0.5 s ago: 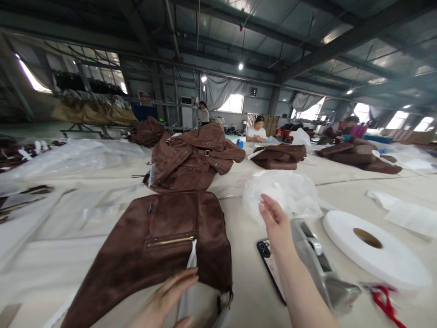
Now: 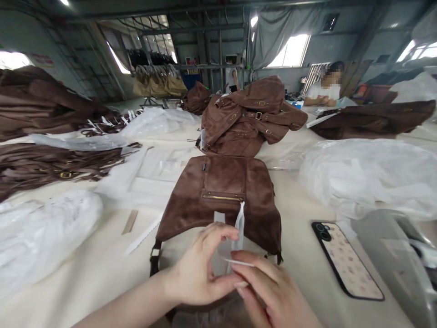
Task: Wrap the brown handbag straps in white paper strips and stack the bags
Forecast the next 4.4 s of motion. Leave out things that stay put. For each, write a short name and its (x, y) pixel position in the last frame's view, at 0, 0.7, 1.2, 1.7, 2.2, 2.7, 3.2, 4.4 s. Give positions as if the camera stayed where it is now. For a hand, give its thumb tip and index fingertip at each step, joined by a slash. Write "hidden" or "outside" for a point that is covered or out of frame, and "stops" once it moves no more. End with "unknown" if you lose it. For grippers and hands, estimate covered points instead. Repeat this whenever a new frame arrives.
long white paper strip: (236, 262) (218, 298) (223, 287) (220, 289) (219, 292) (194, 263) (192, 274) (185, 275)
left hand: (239, 273)/(239, 238) (251, 268)/(245, 266) (251, 265)/(248, 256) (246, 258)/(251, 254) (248, 282)/(242, 275) (225, 255)/(224, 251) (232, 258)/(227, 257) (224, 259)/(203, 261)
right hand: (246, 284)/(231, 267) (268, 262)/(277, 272) (261, 242)/(266, 251) (254, 242)/(254, 256) (252, 245)/(261, 260) (273, 234)/(271, 228) (274, 230)/(274, 227) (265, 233)/(265, 231)

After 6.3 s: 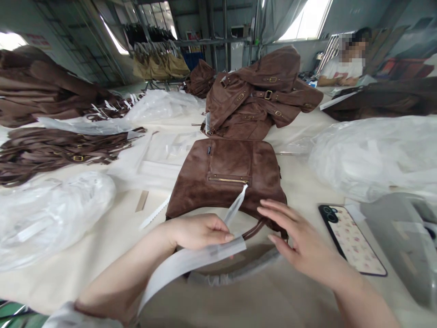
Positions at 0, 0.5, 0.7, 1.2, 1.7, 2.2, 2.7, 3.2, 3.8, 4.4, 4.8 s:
long white paper strip: (191, 261) (188, 265) (199, 270) (219, 271) (235, 267) (213, 248) (219, 264) (220, 259) (241, 249) (224, 264) (215, 278)
left hand: (239, 241)/(227, 260) (238, 245)/(217, 251) (248, 242)/(228, 249) (261, 235)/(246, 245) (270, 230)/(260, 241) (266, 229)/(253, 233) (265, 229)/(256, 240) (259, 228)/(243, 236) (264, 223)/(257, 235) (257, 223)/(259, 228) (257, 231)/(260, 231)
right hand: (275, 234)/(259, 212) (252, 244)/(244, 244) (256, 244)/(248, 242) (276, 231)/(267, 227) (290, 232)/(273, 222) (281, 226)/(272, 217) (273, 225)/(269, 217) (272, 225)/(269, 217) (277, 232)/(269, 221) (267, 226)/(264, 229) (268, 221)/(261, 220)

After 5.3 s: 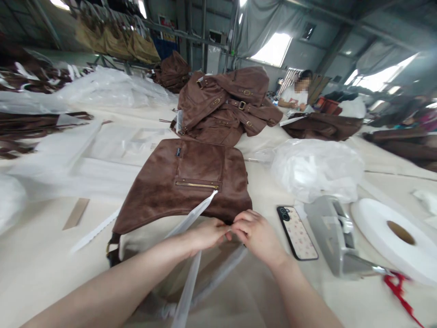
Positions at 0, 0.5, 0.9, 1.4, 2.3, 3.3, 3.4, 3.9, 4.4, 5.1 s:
brown leather handbag: (191, 184) (179, 183) stops
long white paper strip: (190, 282) (192, 274) (190, 278) (190, 283) (190, 283) (191, 275) (191, 275) (192, 272) (195, 263) (193, 266)
right hand: (232, 229)/(231, 236) (290, 229)/(301, 215) (283, 225)/(290, 212) (283, 225)/(289, 212) (283, 225)/(287, 211) (280, 221)/(287, 211) (280, 221)/(286, 210) (278, 220)/(285, 211) (375, 252)/(368, 258) (384, 283)/(387, 290)

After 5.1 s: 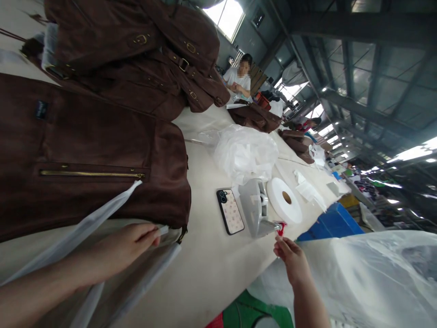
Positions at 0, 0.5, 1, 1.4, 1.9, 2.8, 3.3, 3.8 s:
brown leather handbag: (85, 166) (85, 166) (85, 166) (85, 166) (66, 179) (63, 181) (67, 181) (76, 181)
long white paper strip: (91, 303) outside outside outside outside outside outside (110, 304)
piece of clear tape: (279, 234) (189, 232) (165, 236) (160, 243) hidden hidden hidden hidden
left hand: (162, 229)/(160, 244) (161, 237)/(158, 250) (155, 237)/(155, 249) (158, 232)/(155, 248) (167, 235)/(163, 254) (157, 259)/(163, 256) (165, 249)/(160, 254) (158, 260)/(160, 261)
right hand: (280, 237)/(280, 240) (194, 233)/(194, 241) (163, 233)/(164, 242) (165, 243)/(158, 248) (163, 241)/(169, 261) (167, 237)/(172, 256) (166, 249)/(166, 266) unknown

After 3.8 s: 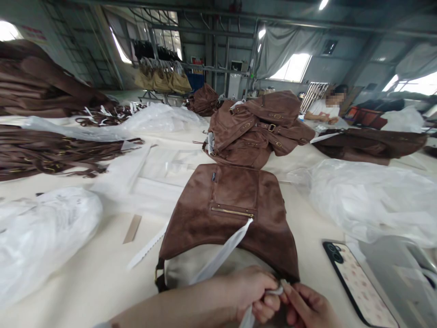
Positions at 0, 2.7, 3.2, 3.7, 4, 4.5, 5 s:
brown leather handbag: (229, 211) (239, 239) (242, 228) stops
small white paper sleeve: hidden hidden hidden (305, 235) (255, 253) (253, 245) (253, 256)

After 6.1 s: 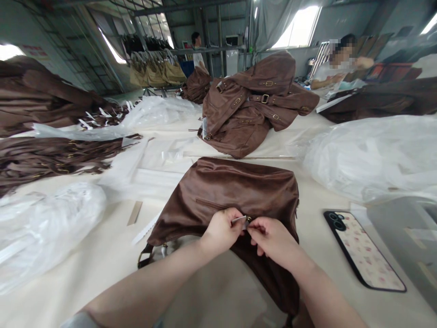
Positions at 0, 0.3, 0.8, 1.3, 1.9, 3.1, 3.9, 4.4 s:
left hand: (246, 220)/(245, 225) (247, 217)/(244, 221) (242, 218)/(245, 223) (242, 218)/(245, 221) (241, 228)/(248, 216) unknown
right hand: (250, 230)/(247, 237) (247, 225)/(245, 239) (247, 219)/(247, 228) (249, 218)/(244, 224) (248, 217)/(247, 228) outside outside unknown

